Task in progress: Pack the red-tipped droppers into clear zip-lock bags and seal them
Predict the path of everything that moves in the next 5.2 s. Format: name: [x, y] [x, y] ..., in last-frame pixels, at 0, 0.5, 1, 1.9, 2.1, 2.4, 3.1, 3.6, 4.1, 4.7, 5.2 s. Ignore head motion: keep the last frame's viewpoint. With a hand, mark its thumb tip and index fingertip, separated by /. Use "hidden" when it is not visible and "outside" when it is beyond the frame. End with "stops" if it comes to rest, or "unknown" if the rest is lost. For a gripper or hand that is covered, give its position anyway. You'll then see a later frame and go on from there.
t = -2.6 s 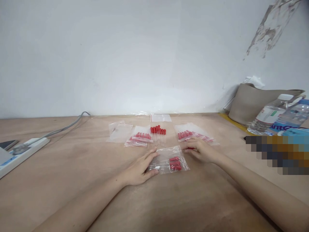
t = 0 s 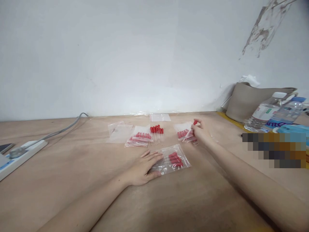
clear zip-lock bag: [170, 160] [170, 160] [169, 160] [169, 159] [170, 160] [184, 139] [181, 132] hidden hidden [180, 132] [180, 132]
clear zip-lock bag: [121, 133] [121, 133] [121, 133] [121, 133] [121, 133] [121, 133] [120, 130] [150, 131] [168, 164] stops
red-tipped dropper: [193, 128] [186, 142] [173, 153] [167, 154] hidden hidden hidden hidden hidden hidden hidden
red-tipped dropper: hidden hidden hidden hidden hidden hidden hidden hidden [164, 132] [189, 144] [180, 154]
right hand: [190, 126]/[193, 120] [187, 138]/[191, 136] [179, 150]/[181, 149] [178, 145]/[176, 147] [176, 151]/[175, 152] [193, 132]/[191, 132] [183, 132]/[189, 129] [162, 132]/[163, 131] [162, 131]/[162, 127] [188, 142]/[194, 137] [184, 156]/[184, 153]

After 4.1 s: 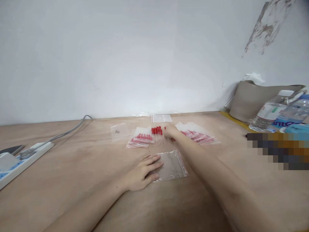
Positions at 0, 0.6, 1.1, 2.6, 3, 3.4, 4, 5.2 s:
red-tipped dropper: [165, 133] [191, 145] [181, 155] [175, 162] [173, 162] [171, 163] [173, 166] [172, 169]
right hand: [163, 132]/[164, 128] [189, 144]/[196, 138] [185, 158]/[185, 154] [180, 159]/[180, 159] [183, 157]/[184, 159] [182, 156]/[185, 158] [182, 158]/[185, 159] [165, 133]/[168, 135]

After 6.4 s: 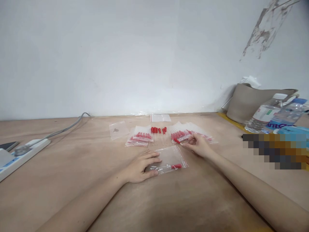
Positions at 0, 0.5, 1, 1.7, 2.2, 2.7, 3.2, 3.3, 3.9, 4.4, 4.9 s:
red-tipped dropper: [181, 143] [190, 138] [182, 149] [172, 159] [171, 163] stops
red-tipped dropper: hidden hidden hidden hidden hidden [164, 133] [164, 135] [163, 135] [188, 143] [179, 151] [169, 160]
left hand: [157, 174]/[162, 161] [157, 173]/[162, 160] [158, 174]/[162, 155] [158, 174]/[163, 156] [158, 174]/[163, 157] [157, 173]/[156, 165] [157, 173]/[153, 169] [157, 173]/[155, 168] [157, 173]/[162, 155] stops
right hand: [184, 144]/[189, 141] [189, 142]/[191, 126] [182, 146]/[186, 142] [179, 159]/[180, 156] [177, 157]/[175, 162] [178, 143]/[176, 145] [161, 133]/[161, 131] [161, 132]/[161, 130] [190, 137]/[193, 133] [184, 145]/[184, 144] [176, 156]/[177, 159]

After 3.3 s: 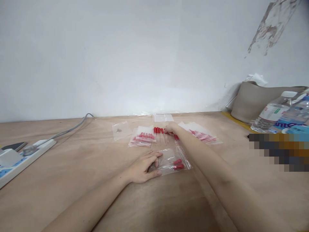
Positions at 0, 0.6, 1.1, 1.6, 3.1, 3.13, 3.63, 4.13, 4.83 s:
red-tipped dropper: [167, 135] [192, 143] [183, 151] [173, 161] stops
red-tipped dropper: hidden [167, 134] [167, 134] [167, 134] [191, 145] [191, 146] [181, 154] [170, 159] [169, 159]
red-tipped dropper: hidden hidden hidden hidden [163, 134] [163, 134] [163, 134] [163, 134] [182, 138]
left hand: [161, 174]/[158, 169] [161, 173]/[165, 156] [161, 173]/[165, 155] [161, 174]/[166, 155] [161, 175]/[165, 156] [161, 175]/[165, 156] [161, 175]/[165, 154] [162, 174]/[165, 154] [162, 176]/[166, 159]
right hand: [164, 132]/[164, 130] [194, 138]/[197, 133] [188, 146]/[188, 145] [180, 156]/[181, 160] [190, 142]/[197, 141] [190, 143]/[196, 142] [183, 156]/[185, 153] [181, 154]/[178, 156] unknown

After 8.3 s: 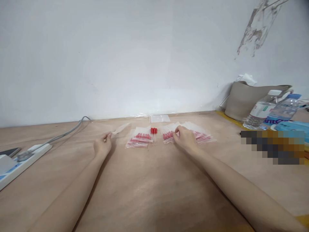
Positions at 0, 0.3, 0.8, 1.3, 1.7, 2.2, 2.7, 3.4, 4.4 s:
clear zip-lock bag: [119, 130] [153, 149] [160, 159] [162, 159] stops
red-tipped dropper: [156, 135] [156, 135] [156, 134] [170, 130] [185, 142] [174, 151] [171, 158] [168, 165] [168, 166]
left hand: [111, 134]/[113, 133] [138, 150]/[141, 151] [162, 179]/[167, 164] [158, 172]/[165, 163] [158, 171]/[164, 160] [158, 171]/[165, 157] [157, 170]/[162, 157] [157, 171]/[162, 160] [156, 172]/[162, 164]
right hand: [175, 132]/[176, 132] [165, 132]/[162, 133] [154, 130]/[156, 131] [170, 123]/[169, 123] [187, 133]/[190, 134] [179, 148]/[181, 145] [179, 158]/[179, 155] [176, 156]/[179, 159] [156, 131]/[159, 126]

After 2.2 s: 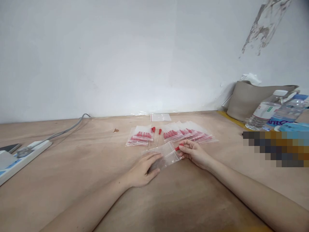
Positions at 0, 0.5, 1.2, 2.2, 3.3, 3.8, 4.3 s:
clear zip-lock bag: [162, 157] [163, 157] [164, 158] [163, 159] [166, 158] stops
red-tipped dropper: [174, 151] [172, 158] [168, 165] stops
red-tipped dropper: [159, 135] [159, 135] [159, 135] [160, 135] [173, 157] [168, 160] [167, 162]
left hand: [159, 171]/[165, 156] [157, 169]/[162, 156] [157, 170]/[162, 159] [156, 171]/[162, 163] [156, 171]/[162, 154] [156, 170]/[159, 159] [157, 169]/[158, 164]
right hand: [180, 147]/[182, 145] [180, 157]/[180, 154] [176, 156]/[180, 158] [157, 129]/[160, 124] [179, 157]/[180, 156] [180, 161]/[178, 160] [167, 135]/[166, 135]

